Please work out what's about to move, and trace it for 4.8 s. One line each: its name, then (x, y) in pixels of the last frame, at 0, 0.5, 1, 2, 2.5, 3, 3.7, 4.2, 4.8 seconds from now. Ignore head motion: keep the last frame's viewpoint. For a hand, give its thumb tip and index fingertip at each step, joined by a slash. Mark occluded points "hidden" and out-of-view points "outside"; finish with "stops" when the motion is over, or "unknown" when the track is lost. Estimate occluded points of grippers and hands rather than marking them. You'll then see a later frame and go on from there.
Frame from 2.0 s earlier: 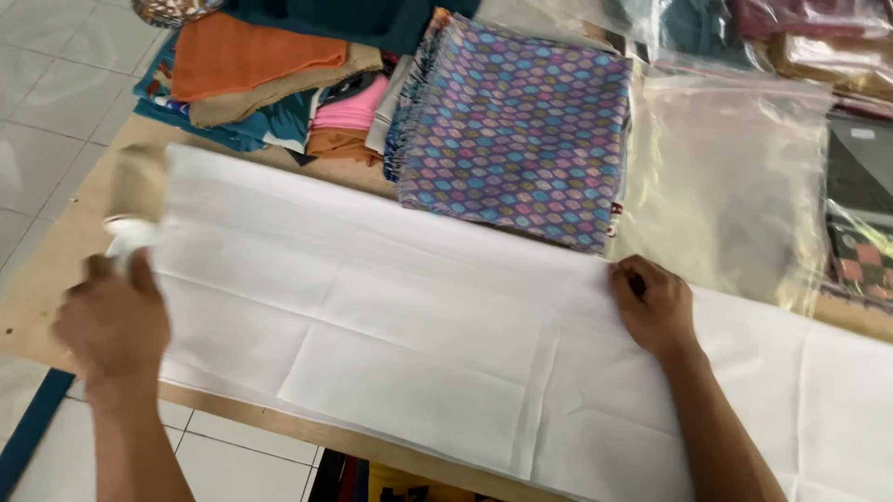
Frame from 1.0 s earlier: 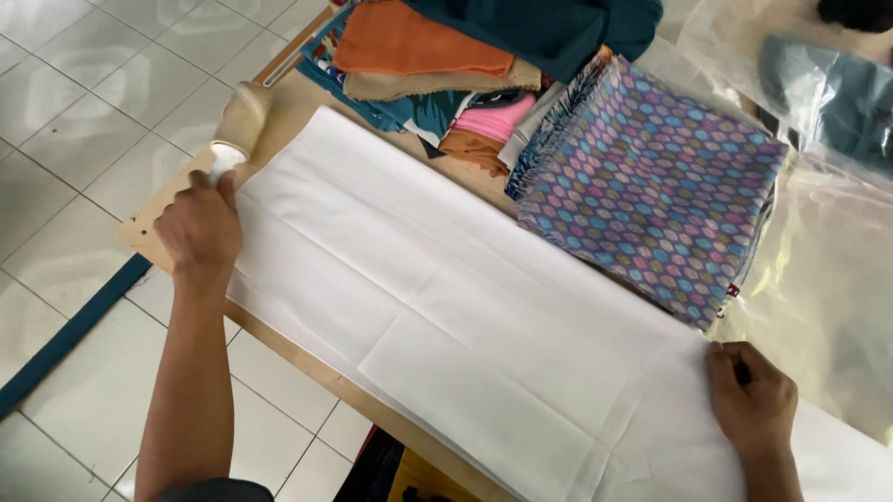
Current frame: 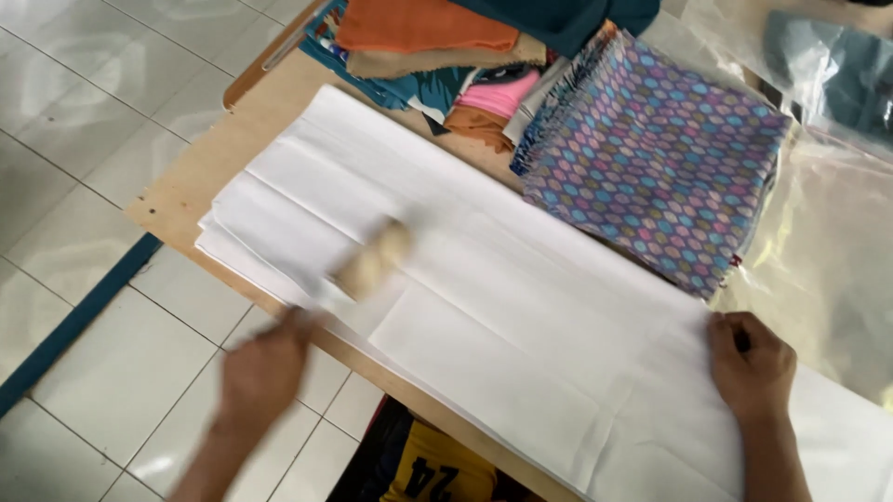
lint roller with white handle: (360, 269) (381, 299) (480, 303) (663, 364) (652, 374) (629, 413) (620, 465) (638, 434) (633, 431)
left hand: (301, 330)/(294, 316) (320, 361)/(326, 337) (441, 366)/(458, 390) (664, 293)/(669, 291) (666, 290)/(674, 289) (663, 294)/(669, 295) (659, 299)/(670, 297) (661, 294)/(672, 292) (665, 295)/(672, 294)
right hand: (720, 319)/(717, 330) (718, 320)/(716, 327) (723, 335)/(714, 343) (695, 390)/(709, 368) (681, 408)/(701, 381) (675, 430)/(700, 436) (664, 483)/(692, 462) (685, 455)/(706, 439) (668, 445)/(688, 445)

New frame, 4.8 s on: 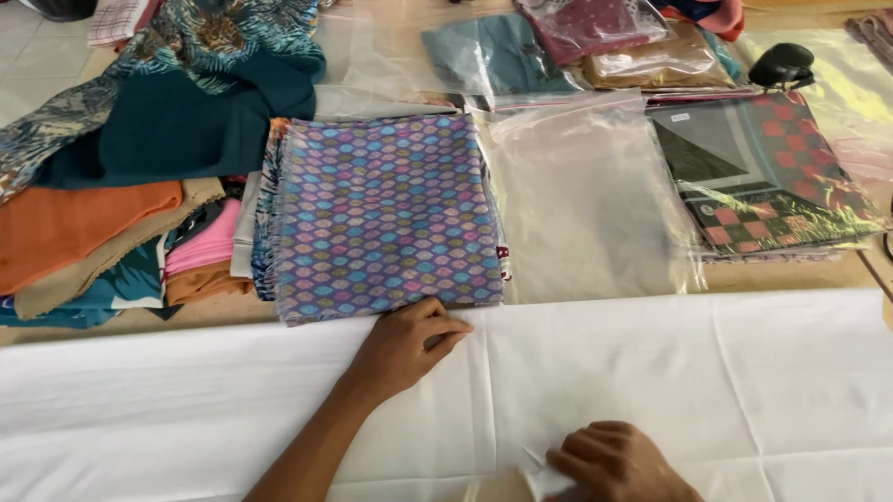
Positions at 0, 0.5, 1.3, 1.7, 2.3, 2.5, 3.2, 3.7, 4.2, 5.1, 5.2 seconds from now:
lint roller with white handle: (511, 489) (504, 492) (493, 497) (489, 490) outside outside outside outside outside (494, 477) (492, 490)
right hand: (542, 482)/(561, 463) (554, 491)/(565, 487) (536, 480)/(560, 469) (530, 482)/(553, 462) outside/(559, 493) outside/(556, 469) outside outside/(558, 491) outside/(555, 480) (541, 465)/(565, 455) (534, 482)/(566, 470)

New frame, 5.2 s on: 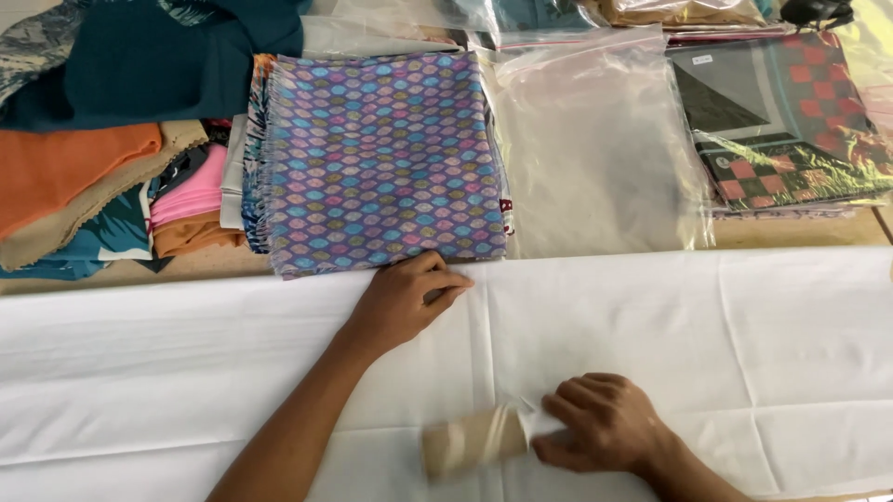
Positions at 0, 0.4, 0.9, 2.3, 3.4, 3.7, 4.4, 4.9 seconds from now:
lint roller with white handle: (490, 438) (483, 444) (512, 489) (481, 419) (505, 462) (529, 492) (494, 480) (518, 495)
right hand: (531, 431)/(563, 420) (523, 436)/(555, 422) (544, 497)/(561, 453) (527, 423)/(544, 399) (571, 396)/(573, 406) (560, 433)/(568, 433) (545, 418)/(573, 432) (542, 432)/(579, 443)

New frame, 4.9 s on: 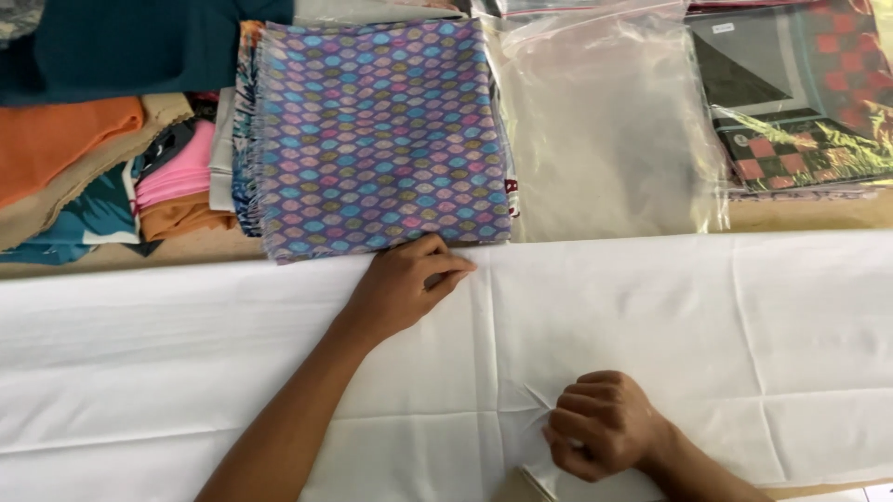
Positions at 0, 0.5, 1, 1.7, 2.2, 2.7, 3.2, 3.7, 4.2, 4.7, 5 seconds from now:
lint roller with white handle: (522, 488) (531, 485) (505, 457) (512, 487) (491, 450) (486, 412) (484, 430) outside outside outside (711, 460)
left hand: (463, 273)/(472, 265) (462, 273)/(471, 264) (462, 273)/(471, 264) (462, 273)/(470, 267) (461, 273)/(469, 266) (460, 274)/(469, 266) (461, 274)/(469, 268) (467, 278)/(469, 274) (469, 281)/(469, 281) (463, 298)/(489, 286) (543, 449)/(515, 456)
right hand: (548, 424)/(585, 436) (571, 420)/(585, 433) (571, 385)/(581, 406) (552, 420)/(580, 434) (561, 394)/(568, 405) (556, 375)/(570, 394) (548, 389)/(580, 410) (559, 449)/(597, 467) (618, 446)/(651, 482) (663, 501)/outside outside

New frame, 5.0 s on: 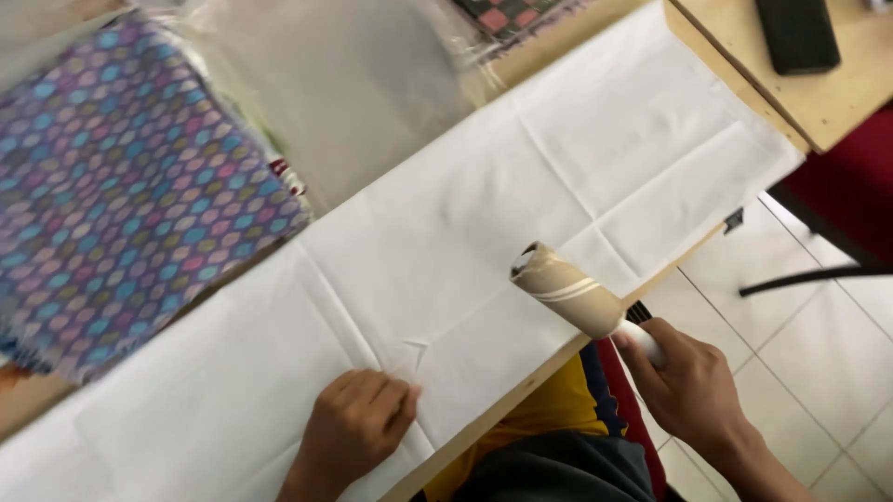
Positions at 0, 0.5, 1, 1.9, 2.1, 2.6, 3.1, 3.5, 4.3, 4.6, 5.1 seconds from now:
lint roller with white handle: (578, 300) (830, 171) (782, 171) (470, 181) (565, 102) (629, 52) (644, 32) (589, 74) (661, 15) (577, 127) (582, 127)
left hand: (416, 389)/(398, 408) (411, 387)/(401, 396) (406, 386)/(391, 406) (252, 316)/(253, 312) (244, 307)/(245, 301) (239, 305)/(248, 303) stops
right hand: (619, 344)/(637, 355) (834, 217)/(851, 265) (805, 250)/(785, 208) (521, 203)/(536, 182) (611, 131)/(636, 113) (653, 87)/(694, 84) (668, 76)/(693, 80) (635, 103)/(658, 96) (679, 71)/(688, 85) (678, 94)/(682, 145) (686, 92)/(661, 125)

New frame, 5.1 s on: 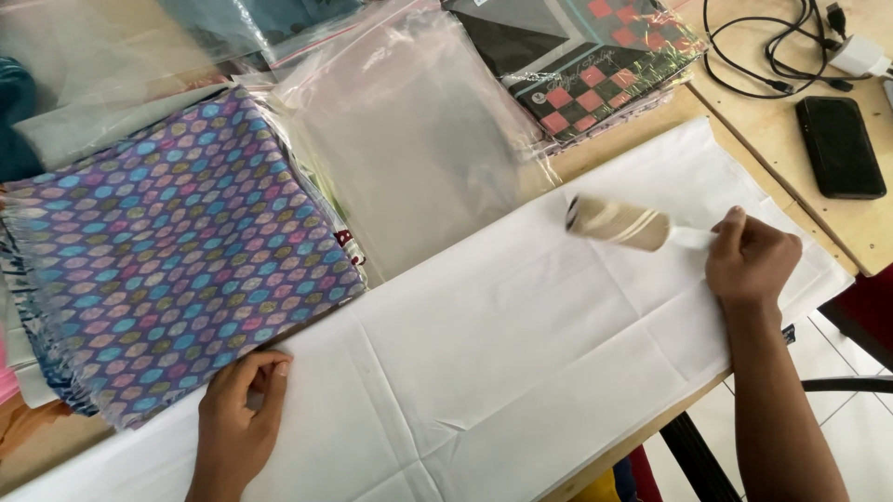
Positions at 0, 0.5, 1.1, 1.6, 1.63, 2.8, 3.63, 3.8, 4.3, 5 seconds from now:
lint roller with white handle: (632, 226) (632, 218) (642, 206) (640, 209) (630, 224) (636, 197) (700, 147) (641, 194) (663, 174) (652, 177)
right hand: (740, 211)/(712, 236) (741, 212)/(712, 232) (751, 207)/(718, 226) (747, 215)/(719, 240) (743, 214)/(717, 240) (740, 208)/(734, 261) (790, 203)/(747, 234) (748, 208)/(720, 222) (768, 203)/(734, 219) (757, 202)/(743, 249)

